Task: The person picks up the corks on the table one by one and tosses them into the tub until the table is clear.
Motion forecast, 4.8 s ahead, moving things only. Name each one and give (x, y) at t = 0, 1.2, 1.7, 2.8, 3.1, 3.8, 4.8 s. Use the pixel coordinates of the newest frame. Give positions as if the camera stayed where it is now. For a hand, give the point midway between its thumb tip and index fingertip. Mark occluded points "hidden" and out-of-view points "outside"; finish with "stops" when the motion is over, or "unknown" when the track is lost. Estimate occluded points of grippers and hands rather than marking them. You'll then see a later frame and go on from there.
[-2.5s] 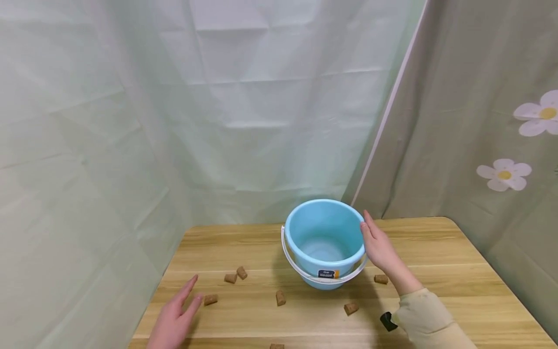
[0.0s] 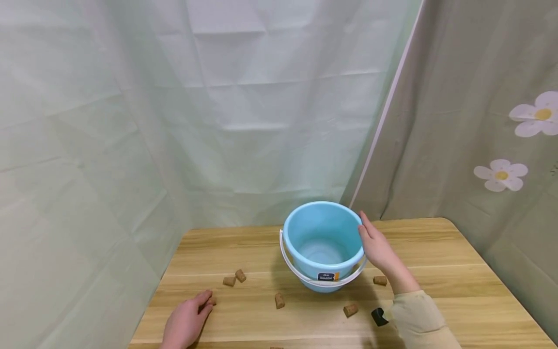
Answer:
brown cork: (210, 302) (210, 300) (209, 296) (214, 286) (215, 286) (220, 272) (246, 254)
left hand: (203, 300) (202, 299) (200, 295) (205, 287) (205, 285) (209, 273) (236, 254)

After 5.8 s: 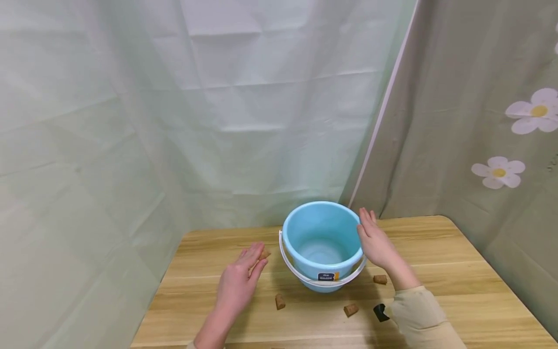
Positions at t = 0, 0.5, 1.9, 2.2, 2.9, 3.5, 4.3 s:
brown cork: (264, 254) (271, 258) (320, 239) (333, 236) (342, 232) (331, 243) (315, 259)
left hand: (256, 253) (265, 255) (314, 242) (327, 240) (333, 231) (334, 229) (314, 226)

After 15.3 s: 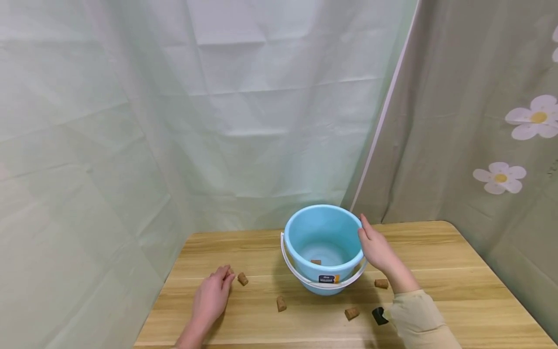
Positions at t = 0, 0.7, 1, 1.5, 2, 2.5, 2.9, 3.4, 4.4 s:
brown cork: (230, 271) (235, 265) (238, 260) (245, 252) (254, 242) (261, 237) (272, 234) (289, 234) (304, 235)
left hand: (221, 273) (227, 266) (231, 261) (239, 254) (247, 245) (254, 236) (265, 232) (282, 232) (297, 234)

